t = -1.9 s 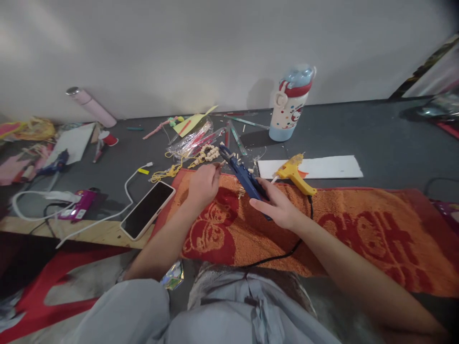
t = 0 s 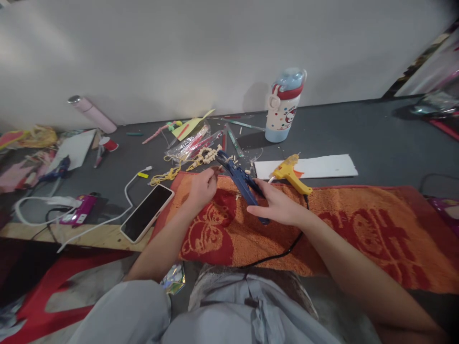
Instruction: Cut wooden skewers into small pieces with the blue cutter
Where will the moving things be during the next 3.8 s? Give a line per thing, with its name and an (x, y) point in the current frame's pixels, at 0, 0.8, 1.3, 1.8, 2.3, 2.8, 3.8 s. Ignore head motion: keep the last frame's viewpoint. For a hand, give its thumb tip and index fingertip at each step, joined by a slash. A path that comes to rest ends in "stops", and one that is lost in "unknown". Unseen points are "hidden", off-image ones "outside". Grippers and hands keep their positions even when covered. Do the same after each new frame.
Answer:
left hand: (215, 176)/(219, 179) (216, 175)/(220, 179) (214, 176)/(220, 176) (218, 173)/(221, 183) (220, 171)/(216, 184) (219, 174)/(217, 184) (224, 174)/(225, 179)
right hand: (246, 207)/(244, 184) (246, 211)/(246, 187) (247, 210)/(246, 183) (257, 209)/(252, 180) (250, 208)/(248, 181) (253, 208)/(247, 184) (258, 206)/(254, 179)

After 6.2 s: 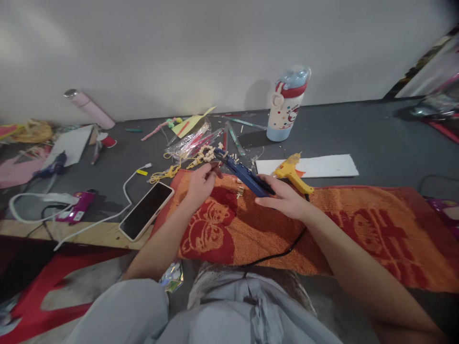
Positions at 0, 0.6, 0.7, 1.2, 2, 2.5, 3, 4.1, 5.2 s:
left hand: (216, 171)/(222, 167) (217, 172)/(225, 175) (218, 172)/(225, 177) (216, 172)/(216, 183) (221, 168)/(223, 172) (221, 168)/(224, 171) (216, 171)/(220, 168) (215, 172)/(222, 171) (225, 172)/(222, 174)

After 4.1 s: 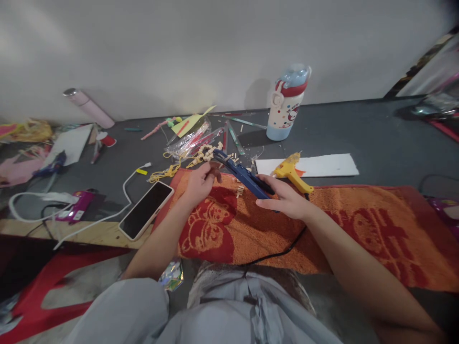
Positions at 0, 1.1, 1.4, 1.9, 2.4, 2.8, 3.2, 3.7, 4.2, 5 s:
wooden skewer: (217, 166) (218, 161) (201, 166) (198, 171) (203, 167) (217, 163) (221, 164) stops
left hand: (215, 172)/(222, 170) (225, 172)/(222, 174) (257, 184)/(253, 176) (251, 188)/(246, 178) (237, 176)/(236, 171) (215, 168)/(217, 168) (217, 171)/(219, 176) (217, 169)/(219, 175) (219, 168)/(221, 174) (223, 168)/(217, 179)
right hand: (256, 202)/(251, 178) (251, 193)/(249, 177) (245, 196)/(241, 178) (242, 201)/(238, 179) (245, 196)/(242, 179) (248, 198)/(247, 180) (247, 199)/(250, 179) (257, 203)/(253, 175) (255, 199)/(251, 178) (253, 199)/(257, 174)

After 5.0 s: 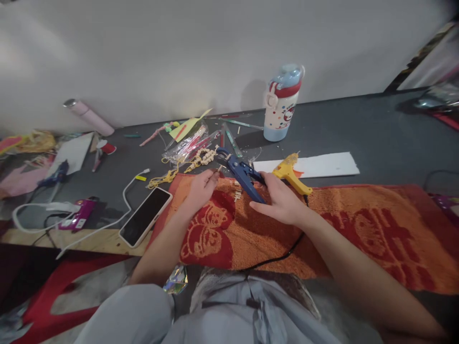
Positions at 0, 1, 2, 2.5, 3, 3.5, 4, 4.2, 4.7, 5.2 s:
left hand: (218, 173)/(213, 184) (215, 175)/(218, 183) (212, 179)/(220, 171) (213, 178)/(221, 173) (214, 179)/(221, 173) (215, 178)/(222, 172) (213, 177)/(221, 173) (213, 178)/(219, 180) (211, 179)/(216, 182) (217, 175)/(217, 178)

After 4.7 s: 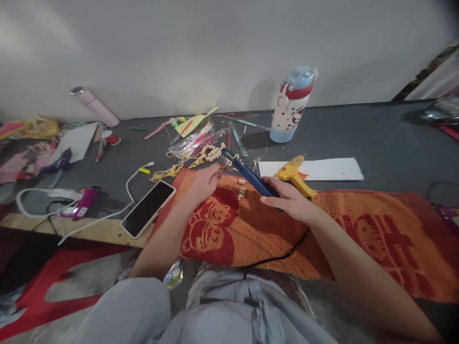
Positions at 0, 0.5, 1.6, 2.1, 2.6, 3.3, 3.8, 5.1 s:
blue cutter: (248, 174) (249, 172) (237, 173) (238, 173) (249, 172) (249, 177) stops
wooden skewer: (223, 167) (223, 160) (204, 172) (204, 173) (224, 156) (221, 163) stops
left hand: (217, 175)/(222, 179) (224, 170)/(223, 174) (251, 189)/(249, 184) (253, 188)/(250, 183) (223, 170)/(222, 164) (215, 170)/(217, 177) (218, 170)/(219, 178) (222, 170)/(224, 178)
right hand: (260, 198)/(255, 182) (256, 193)/(253, 181) (245, 200)/(240, 181) (245, 200)/(241, 183) (251, 194)/(250, 177) (258, 201)/(252, 179) (258, 203)/(254, 176) (253, 199)/(252, 178)

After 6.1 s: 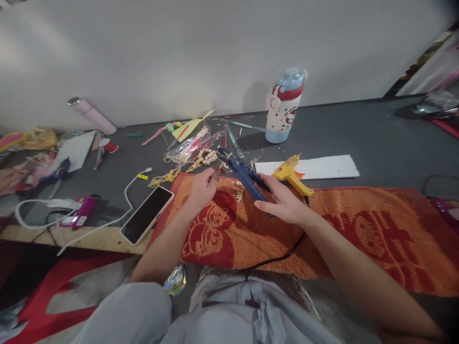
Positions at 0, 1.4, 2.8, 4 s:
blue cutter: (245, 176) (246, 174) (246, 174) (235, 176)
wooden skewer: (218, 169) (220, 170) (219, 171) (199, 172)
left hand: (219, 172)/(218, 183) (222, 172)/(220, 186) (217, 175)/(217, 188) (245, 189)/(248, 180)
right hand: (255, 201)/(253, 177) (259, 203)/(255, 174) (261, 199)/(252, 179) (244, 201)/(237, 181)

